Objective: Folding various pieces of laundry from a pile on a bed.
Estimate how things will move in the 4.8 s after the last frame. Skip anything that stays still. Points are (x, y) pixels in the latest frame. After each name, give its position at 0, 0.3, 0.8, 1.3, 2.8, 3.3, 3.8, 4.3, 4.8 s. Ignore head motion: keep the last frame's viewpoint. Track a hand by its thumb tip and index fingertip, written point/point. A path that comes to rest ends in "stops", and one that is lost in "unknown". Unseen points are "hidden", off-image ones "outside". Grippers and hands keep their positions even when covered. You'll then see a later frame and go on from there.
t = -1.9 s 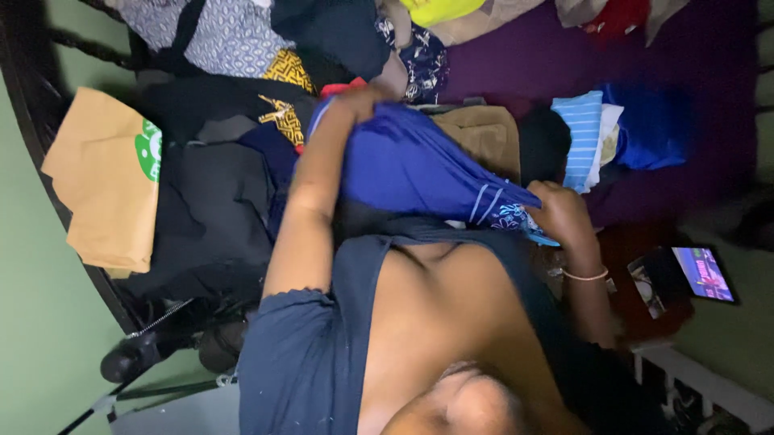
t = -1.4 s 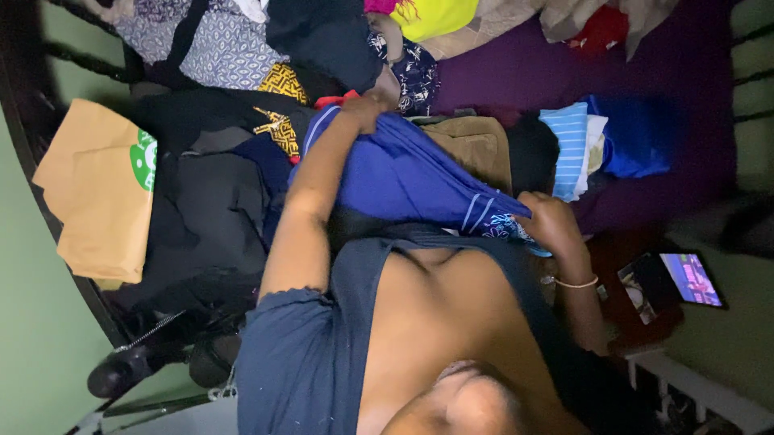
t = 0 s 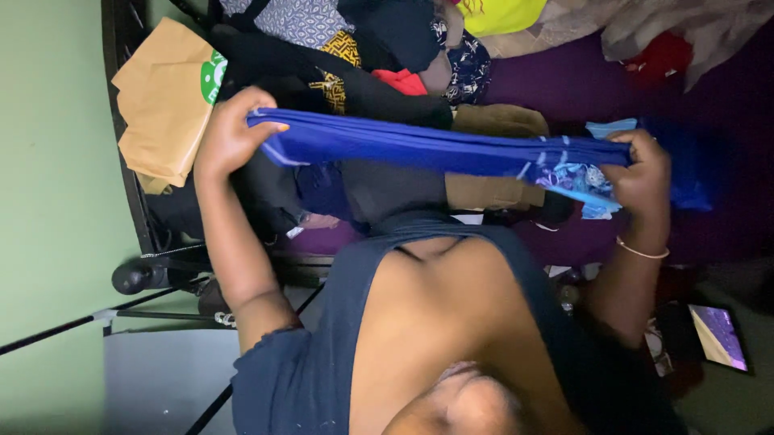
blue floral embroidered top: (441, 147) (427, 172) (423, 189) (415, 150) (434, 162) (457, 159) (461, 150) (461, 155) (423, 155)
left hand: (285, 132)/(271, 118) (290, 140)/(282, 130) (292, 163)/(286, 155) (321, 94)/(314, 93) (315, 98)/(306, 95) (353, 100)/(339, 97) (363, 170)/(357, 177) (355, 166)/(359, 168) (351, 166)/(358, 164)
right hand: (602, 160)/(612, 146) (588, 167)/(601, 157) (554, 176)/(565, 163) (531, 126)/(552, 109) (565, 156)/(578, 150) (581, 161)/(591, 154) (580, 156)/(587, 150) (579, 165)/(581, 161) (455, 185)/(458, 168)

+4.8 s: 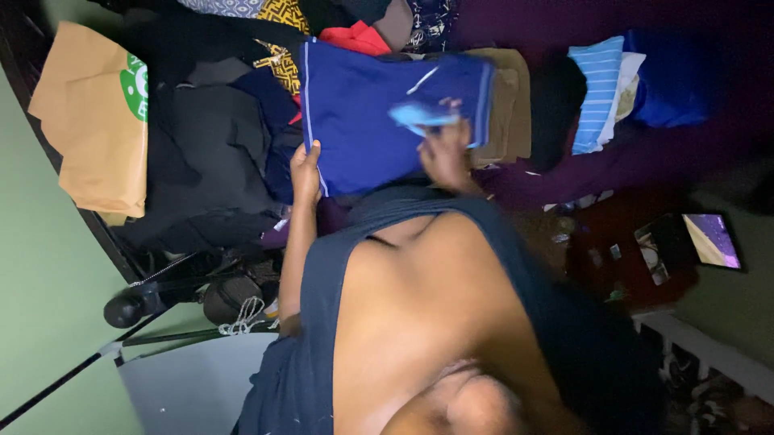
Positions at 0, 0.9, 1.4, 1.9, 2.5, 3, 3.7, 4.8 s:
blue floral embroidered top: (393, 115) (392, 117) (403, 109) (414, 112) (411, 110) (413, 113) (409, 110) (440, 125)
left hand: (317, 142)/(324, 137) (325, 143)/(327, 130) (359, 147)/(348, 115) (388, 164)/(375, 125) (416, 148)/(417, 148) (394, 114)/(388, 115) (402, 115)/(399, 104) (385, 117)/(395, 114)
right hand: (433, 142)/(433, 123) (406, 140)/(391, 118) (373, 120)/(368, 110) (359, 92)/(364, 81) (441, 67)/(457, 55) (432, 103)/(472, 86) (428, 110)/(451, 86) (458, 132)/(447, 118)

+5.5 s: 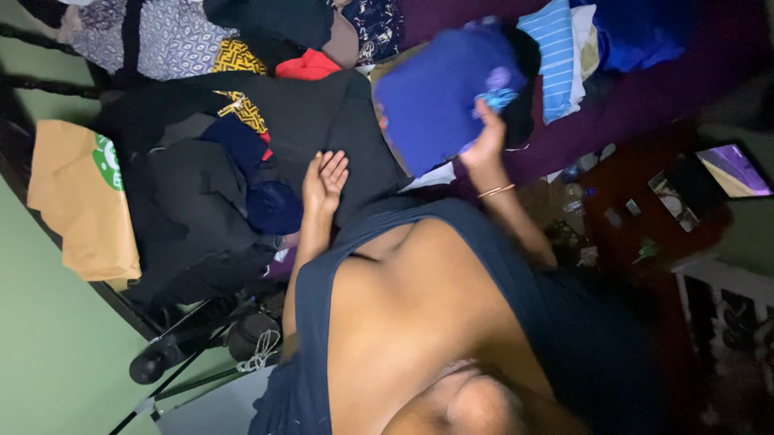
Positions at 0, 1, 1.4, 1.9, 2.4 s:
blue floral embroidered top: (447, 97) (632, 101) (553, 61) (555, 41) (555, 41)
left hand: (317, 156)/(331, 151) (345, 177)/(327, 150) stops
right hand: (481, 102)/(477, 90) (656, 97)/(653, 90) (499, 63)/(527, 58) (520, 74)/(549, 37) (530, 73)/(533, 37)

